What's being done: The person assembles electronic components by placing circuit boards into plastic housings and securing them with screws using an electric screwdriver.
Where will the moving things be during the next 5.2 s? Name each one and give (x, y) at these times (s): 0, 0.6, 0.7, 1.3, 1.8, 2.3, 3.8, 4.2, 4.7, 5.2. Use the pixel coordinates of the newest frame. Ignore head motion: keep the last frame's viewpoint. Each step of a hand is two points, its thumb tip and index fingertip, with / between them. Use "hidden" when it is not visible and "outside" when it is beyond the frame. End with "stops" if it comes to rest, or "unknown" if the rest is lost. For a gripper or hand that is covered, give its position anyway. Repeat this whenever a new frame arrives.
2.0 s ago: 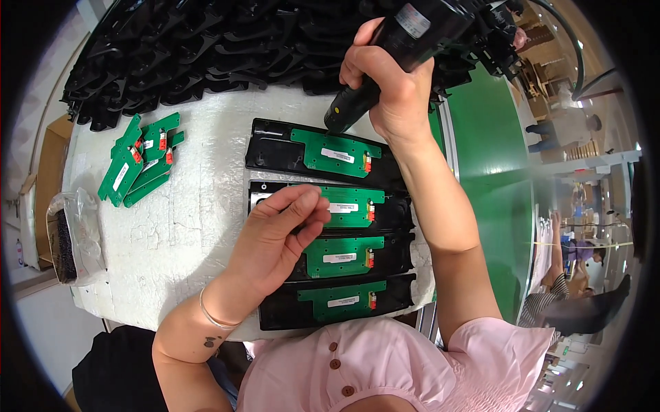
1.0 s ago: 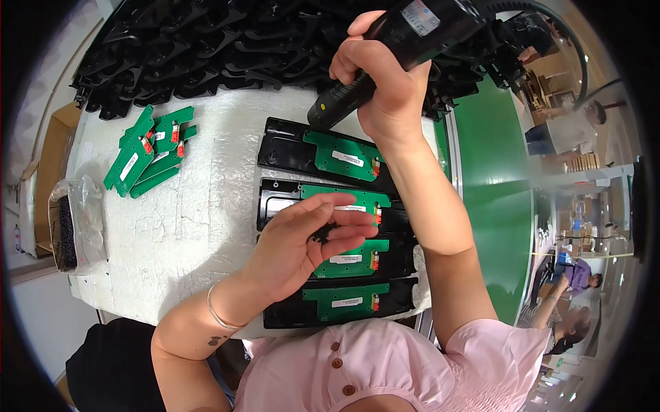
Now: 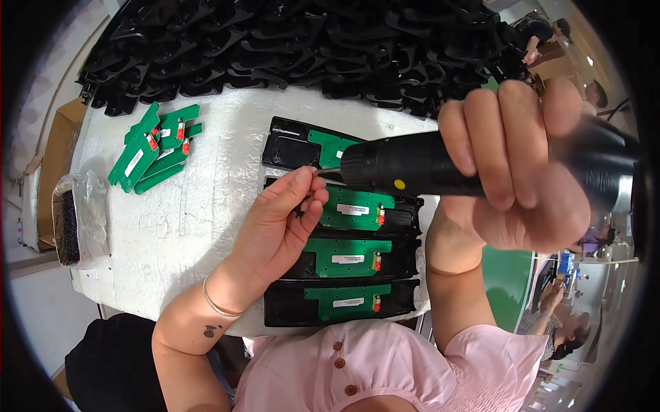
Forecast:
black electric screwdriver: (480, 165) (456, 108) (441, 106) (395, 98) (547, 229) (533, 192) (533, 266) (534, 272) (469, 114) (477, 135)
handful of small black screws: (299, 211) (323, 231) (333, 243) hidden hidden (331, 240) hidden hidden (335, 249) hidden
left hand: (297, 172)/(313, 172) (322, 196)/(355, 201) (338, 209)/(363, 213) (325, 212)/(333, 208) (291, 185)/(305, 179) (312, 194)/(357, 207) (307, 194)/(320, 192) (310, 206)/(323, 210) (341, 219)/(362, 223) (348, 226)/(356, 223)
right hand: (526, 170)/(556, 112) (431, 102)/(425, 71) (412, 101)/(409, 76) (344, 113)/(356, 97) (503, 249)/(525, 208) (473, 178)/(485, 150) (486, 291)/(513, 250) (486, 299)/(516, 250) (445, 102)/(450, 85) (451, 127)/(456, 109)

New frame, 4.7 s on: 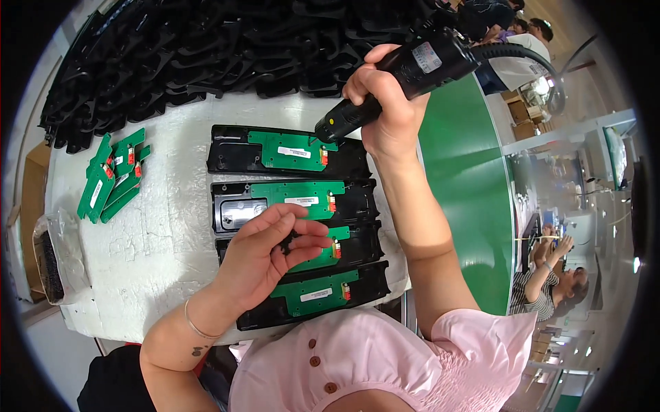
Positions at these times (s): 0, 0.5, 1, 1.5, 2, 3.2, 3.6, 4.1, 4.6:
black electric screwdriver: (397, 80) (410, 99) (395, 95) (499, 226) (463, 124) (414, 81) (468, 243) (426, 92) (407, 82)
handful of small black screws: (288, 243) hidden hidden hidden (287, 244) hidden (274, 238) (296, 246) hidden
left hand: (287, 211)/(310, 212) (294, 217)/(303, 214) (275, 214)/(280, 208) (248, 194)/(261, 190) (276, 207)/(311, 207) (278, 206)/(290, 207) (263, 201)/(278, 206) (292, 214)/(319, 217) (293, 222)/(303, 220)
right hand: (369, 73)/(372, 56) (380, 97)/(383, 78) (354, 107)/(361, 98) (443, 260)/(468, 199) (388, 132)/(393, 102) (381, 75)/(386, 58) (471, 315)/(506, 244) (402, 78)/(408, 68) (382, 76)/(386, 70)

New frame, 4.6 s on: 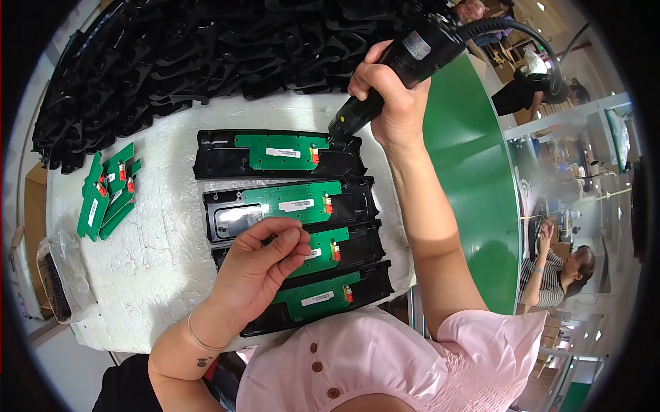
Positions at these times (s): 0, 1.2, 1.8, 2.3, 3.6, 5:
black electric screwdriver: (394, 72) (409, 161) (400, 147) (438, 220) (390, 121) (418, 191)
left hand: (285, 229)/(295, 225) (310, 246)/(336, 242) (309, 247)/(320, 244) (290, 234)/(301, 234) (307, 243)/(319, 239) (312, 247)/(336, 250)
right hand: (366, 68)/(371, 61) (377, 161)/(373, 122) (364, 151)/(364, 122) (450, 223)/(471, 173) (353, 122)/(354, 101) (394, 191)/(395, 154)

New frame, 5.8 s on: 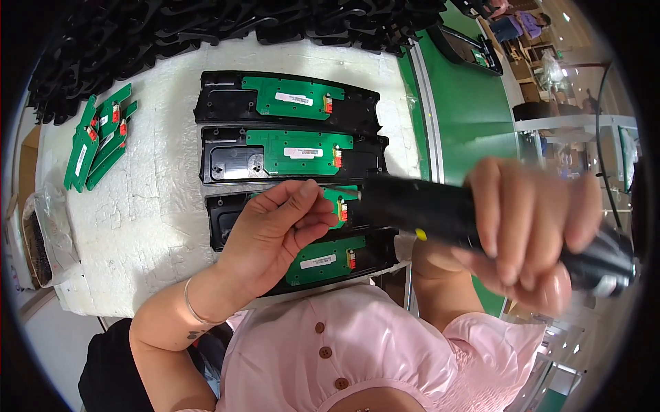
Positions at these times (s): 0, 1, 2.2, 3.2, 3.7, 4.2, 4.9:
black electric screwdriver: (490, 225) (461, 100) (484, 254) (438, 124) (427, 117) (488, 239) (399, 102)
handful of small black screws: hidden (317, 246) (299, 229) (320, 244) (307, 235) (290, 224) (299, 266)
left hand: (304, 187)/(319, 195) (322, 207)/(342, 219) (299, 185)/(315, 201) (333, 208)/(361, 216) (326, 206)/(337, 205) (290, 179)/(308, 186) (301, 232)/(326, 231)
right hand: (538, 272)/(571, 233) (439, 89)/(444, 70) (514, 335)/(564, 280) (405, 123)/(403, 79) (370, 127)/(376, 84) (562, 302)/(592, 252) (343, 108)/(337, 61)

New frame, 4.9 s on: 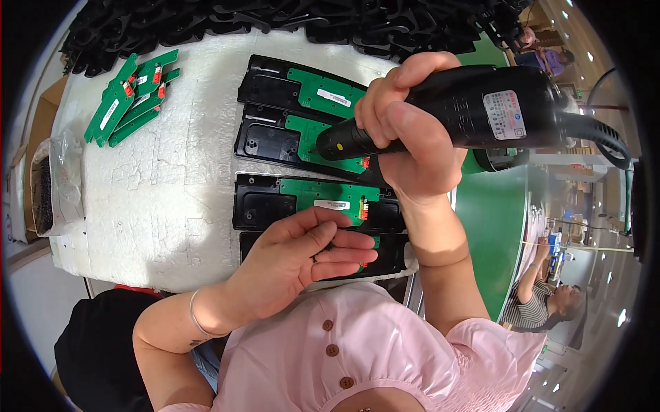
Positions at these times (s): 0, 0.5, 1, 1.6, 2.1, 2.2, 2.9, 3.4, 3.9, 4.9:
black electric screwdriver: (445, 113) (427, 98) (489, 232) (447, 81) (436, 74) (455, 89) (486, 160) (437, 61) (464, 85) (399, 33)
handful of small black screws: (322, 252) hidden hidden (318, 233) (319, 225) (319, 224) (319, 212) (300, 215) (298, 220) (295, 231)
left hand: (329, 220)/(352, 223) (304, 200)/(315, 201) (296, 183)/(316, 190) (318, 202)/(345, 200) (306, 192)/(321, 187) (301, 183)/(316, 178) (318, 172)/(351, 182) (322, 205)/(339, 204) (302, 184)/(315, 174) (291, 196)/(322, 199)
right hand: (400, 109)/(400, 70) (358, 109)/(368, 72) (535, 299)/(580, 247) (418, 74)/(417, 48) (389, 77)/(390, 53) (422, 92)/(426, 59) (513, 200)/(539, 146) (397, 56)/(398, 37) (437, 84)/(451, 46) (345, 35)/(344, 10)

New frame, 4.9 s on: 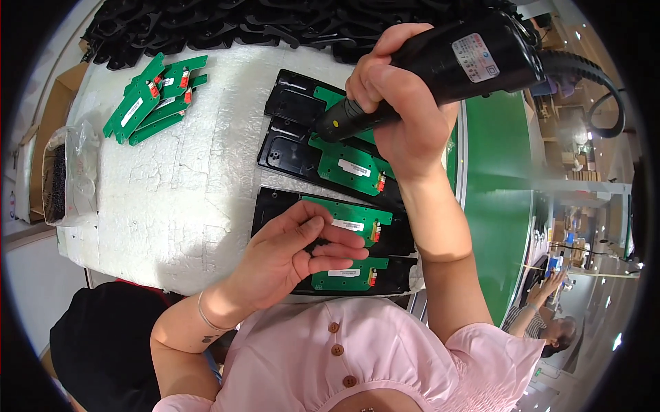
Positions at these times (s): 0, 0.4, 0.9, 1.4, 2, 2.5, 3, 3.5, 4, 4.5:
black electric screwdriver: (431, 74) (420, 62) (453, 105) (482, 285) (461, 223) (477, 260) (476, 321) (472, 280) (461, 190) (494, 236)
handful of small black screws: (313, 246) (316, 248) (319, 251) (323, 253) hidden hidden hidden (340, 282) hidden hidden
left hand: (313, 213)/(341, 218) (308, 212)/(321, 210) (294, 197)/(306, 192) (316, 218)/(338, 226) (343, 271)/(355, 274) (320, 245)/(337, 240) (328, 244)/(346, 246) (340, 243)/(371, 247) (342, 264)/(351, 271) (318, 241)/(326, 234)
right hand: (383, 71)/(382, 45) (362, 69)/(362, 44) (407, 115)/(426, 61) (515, 355)/(563, 308) (431, 221)/(437, 182) (463, 256)/(495, 223) (499, 385)/(538, 347) (474, 301)/(519, 272) (432, 186)/(436, 153) (433, 240)/(462, 220)

